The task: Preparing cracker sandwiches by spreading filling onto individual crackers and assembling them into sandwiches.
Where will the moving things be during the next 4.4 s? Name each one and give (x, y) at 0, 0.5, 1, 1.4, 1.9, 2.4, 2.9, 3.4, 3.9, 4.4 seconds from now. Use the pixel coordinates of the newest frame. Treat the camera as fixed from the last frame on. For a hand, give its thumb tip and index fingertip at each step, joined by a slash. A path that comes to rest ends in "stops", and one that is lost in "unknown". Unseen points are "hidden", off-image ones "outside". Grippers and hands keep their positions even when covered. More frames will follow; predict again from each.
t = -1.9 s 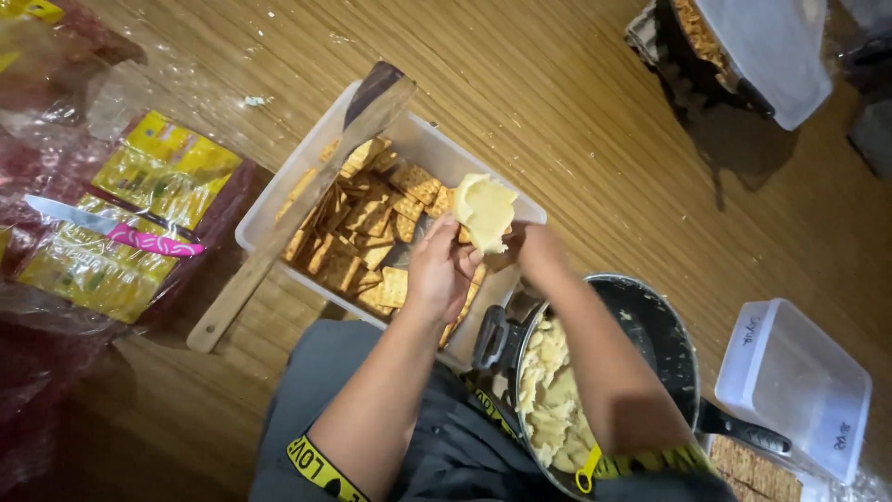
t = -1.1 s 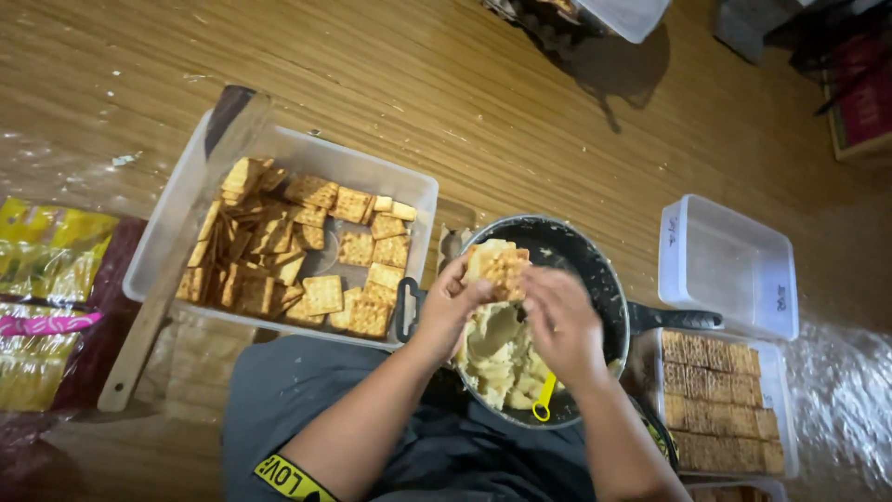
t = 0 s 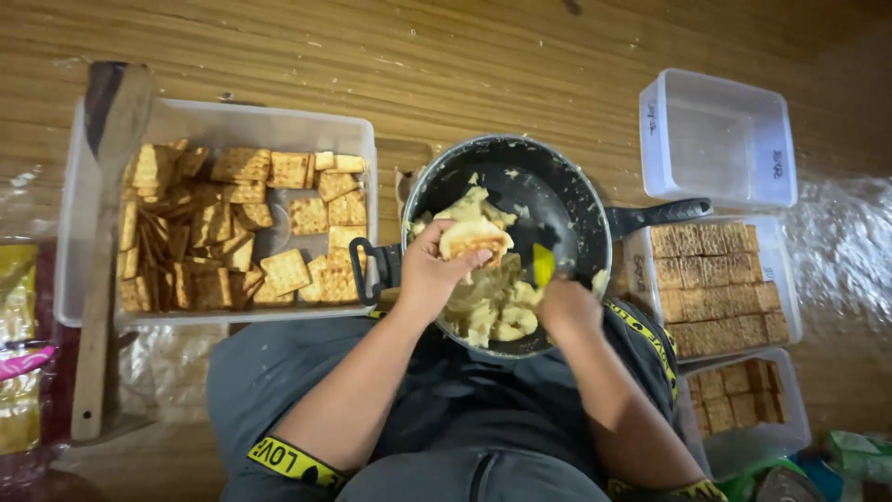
yellow spatula: (544, 271) (529, 267) (530, 268) (544, 262) (535, 269) (543, 245) (559, 239) (540, 270) (564, 246) (580, 237)
square cracker spread with filling: (472, 237) (468, 254) (476, 233) (479, 250) (476, 232) (482, 243) (481, 238) (472, 231) (501, 257) (507, 254)
square golden cracker: (475, 250) (477, 247) (479, 244) (480, 259) (476, 240) (484, 252) (480, 249) (474, 240) (500, 267) (507, 264)
left hand: (487, 254)/(467, 229) (484, 268)/(486, 243) (489, 251)/(469, 226) (497, 263)/(494, 237) (482, 247)/(454, 212) (490, 258)/(483, 235) (489, 259)/(476, 225) (477, 247)/(467, 221) (497, 277)/(493, 245) (499, 272)/(495, 242)
right hand: (544, 300)/(561, 281) (544, 286)/(561, 274) (540, 279)/(548, 272) (550, 277)/(567, 269) (535, 277)/(544, 275) (546, 263)/(562, 257) (557, 260)/(571, 253) (541, 277)/(553, 275) (510, 273)/(546, 255) (514, 272)/(552, 251)

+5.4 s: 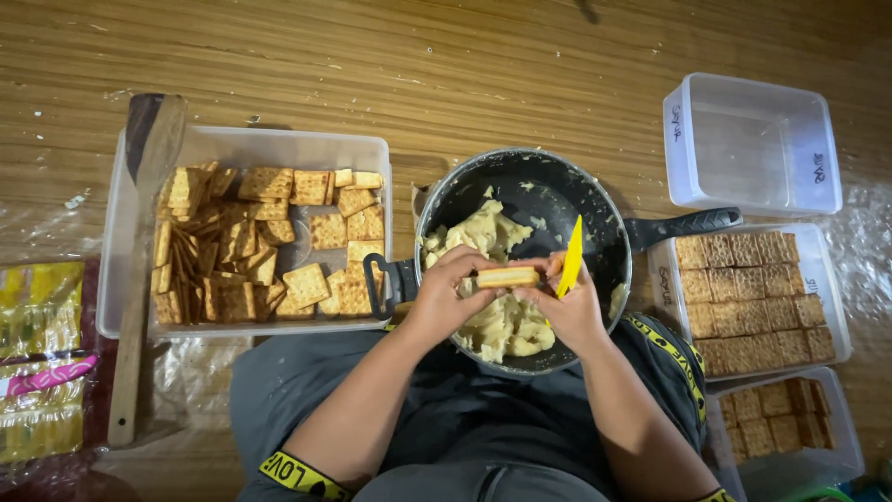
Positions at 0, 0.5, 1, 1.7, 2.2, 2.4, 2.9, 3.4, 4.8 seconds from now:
yellow spatula: (570, 261) (515, 275) (530, 276) (527, 255) (527, 269) (530, 259) (549, 252) (526, 258) (539, 271)
square cracker spread with filling: (506, 275) (465, 268) (463, 249) (468, 249) (467, 264) (466, 259) (475, 257) (467, 250) (476, 262)
square golden cracker: (506, 284) (485, 271) (465, 257) (470, 257) (468, 271) (469, 266) (475, 266) (468, 259) (469, 257)
left hand: (497, 290)/(497, 267) (481, 271)/(474, 252) (476, 262)/(453, 235) (476, 263)/(463, 240) (485, 272)/(479, 249) (477, 269)/(472, 247) (481, 274)/(470, 247) (475, 265)/(468, 245) (479, 264)/(480, 253)
right hand: (523, 293)/(556, 272) (531, 289)/(548, 277) (534, 281)/(542, 271) (535, 273)/(551, 263) (536, 280)/(552, 271) (536, 275)/(554, 264) (558, 268)/(571, 260) (533, 273)/(551, 267) (553, 293)/(555, 283)

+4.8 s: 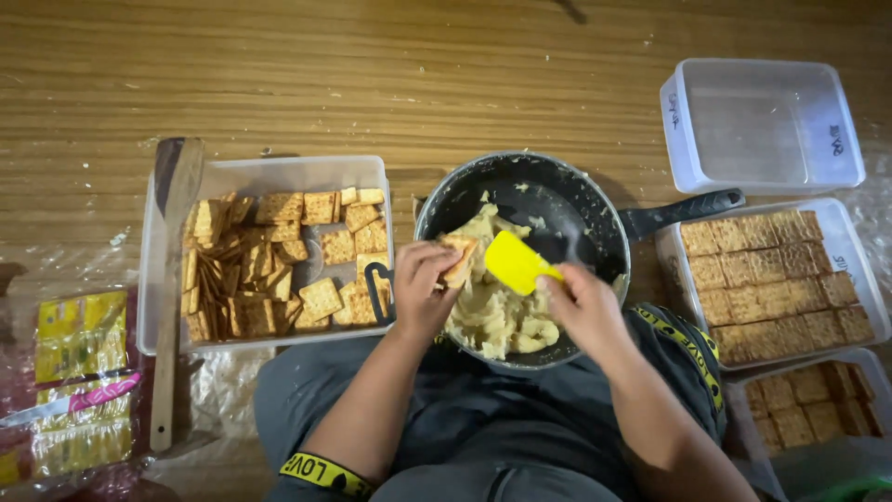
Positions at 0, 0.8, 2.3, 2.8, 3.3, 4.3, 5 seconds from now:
yellow spatula: (527, 268) (587, 293) (851, 242) (788, 270) (542, 252) (505, 280) (538, 242)
square cracker spread with filling: (460, 262) (501, 280) hidden hidden hidden hidden hidden
square golden cracker: (453, 258) (507, 289) hidden hidden hidden hidden hidden
square cracker with pale underside: hidden hidden hidden hidden hidden (329, 235) (447, 253)
left hand: (464, 263)/(462, 253) (511, 285)/(493, 273) unknown
right hand: (540, 287)/(544, 278) (617, 312)/(597, 314) (844, 254)/(839, 250) (786, 264)/(783, 283) (552, 247)/(542, 240) (511, 279)/(504, 269) (547, 254)/(548, 238)

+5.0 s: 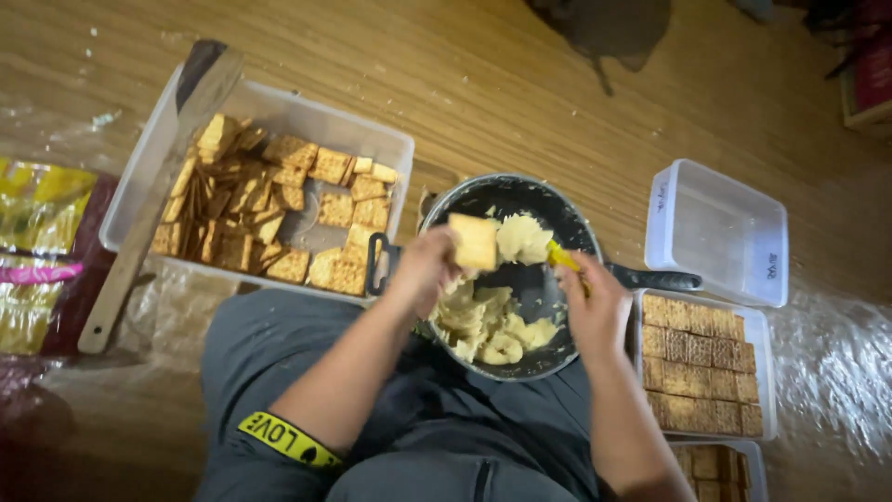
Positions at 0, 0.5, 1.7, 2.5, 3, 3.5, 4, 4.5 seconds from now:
yellow spatula: (560, 257) (521, 265) hidden (484, 264) (484, 264) (522, 277) (497, 258) (506, 261)
square cracker with pale underside: (472, 241) (491, 263) (276, 139) (391, 163) (440, 204) (454, 206) (450, 240) (451, 221)
square golden cracker: hidden hidden hidden (401, 181) (438, 218) (449, 212) (446, 247) (448, 230)
left hand: (450, 228)/(457, 241) (475, 253)/(489, 249) (248, 164)/(257, 146) (401, 198)/(388, 151) (428, 226)/(426, 190) (447, 224)/(440, 199) (457, 248)/(462, 223) (452, 236)/(448, 212)
right hand: (559, 271)/(565, 257) (549, 295)/(539, 280) (289, 172)/(315, 179) (415, 198)/(435, 137) (452, 232)/(466, 197) (534, 298)/(539, 274) (508, 276)/(525, 275) (506, 269)/(518, 273)

